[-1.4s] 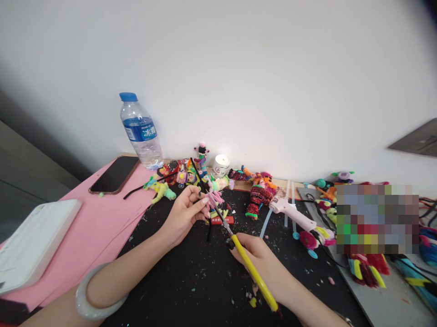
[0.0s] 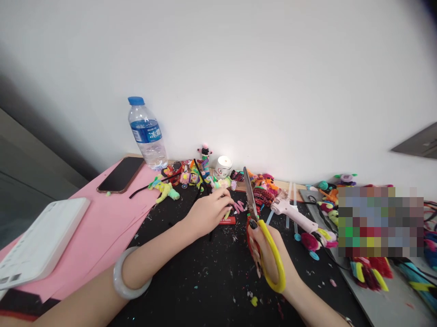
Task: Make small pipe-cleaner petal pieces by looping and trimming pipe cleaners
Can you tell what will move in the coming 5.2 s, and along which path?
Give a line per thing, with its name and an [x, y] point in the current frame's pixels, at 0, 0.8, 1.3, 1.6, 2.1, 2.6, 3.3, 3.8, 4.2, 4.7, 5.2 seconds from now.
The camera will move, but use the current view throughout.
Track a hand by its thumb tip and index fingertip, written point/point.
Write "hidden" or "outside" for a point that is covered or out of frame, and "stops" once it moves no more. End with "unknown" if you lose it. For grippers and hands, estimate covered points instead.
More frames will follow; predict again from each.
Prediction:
red and yellow handled scissors: [255, 223] [257, 223] [242, 237] [242, 237] [244, 235] [243, 233] [251, 228] [244, 240] [233, 245] [209, 255] [210, 257]
long black pipe cleaner: [204, 184] [204, 184] [204, 184] [204, 184] [204, 184] [204, 184] [204, 184] [206, 198] [206, 186] [199, 193] [228, 233]
small pink pipe-cleaner loop: [239, 206] [232, 191] [215, 190] [216, 192] [226, 205] stops
left hand: [230, 207]/[238, 207] [229, 193]/[230, 192] [216, 193]/[215, 191] [219, 197]/[216, 198] [228, 211]/[224, 211] [230, 212]/[225, 214] [216, 203]/[224, 196] [213, 203]/[213, 206] [204, 191]/[207, 192] [203, 189]/[194, 187] [235, 239]/[231, 221]
right hand: [248, 224]/[255, 242] [251, 224]/[255, 241] [242, 243]/[238, 259] [242, 241]/[240, 260] [244, 233]/[241, 259] [246, 224]/[241, 257] [251, 223]/[247, 248] [236, 243]/[243, 257] [232, 256]/[240, 258] [226, 267]/[220, 250] [232, 253]/[223, 241]

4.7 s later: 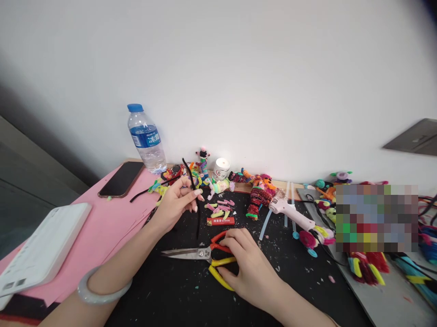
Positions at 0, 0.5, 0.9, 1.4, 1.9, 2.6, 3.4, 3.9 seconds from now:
long black pipe cleaner: [195, 193] [223, 229] [225, 230] [224, 223] [224, 219] [186, 194] [254, 240] [250, 244]
long black pipe cleaner: [147, 190] [147, 190] [147, 190] [147, 190] [159, 183] [183, 178] [239, 217] [226, 193]
left hand: [201, 191]/[193, 189] [233, 238]/[229, 221] [222, 212]/[220, 215] [172, 183]/[175, 175] [172, 175]/[175, 175] [148, 164]/[147, 163] [217, 216]/[219, 208] [208, 209]/[212, 210]
right hand: [225, 266]/[220, 250] [231, 252]/[221, 240] [242, 254]/[234, 250] [244, 249]/[230, 238] [239, 252]/[227, 233] [193, 230]/[183, 201] [241, 219]/[232, 233] [240, 225]/[229, 238]

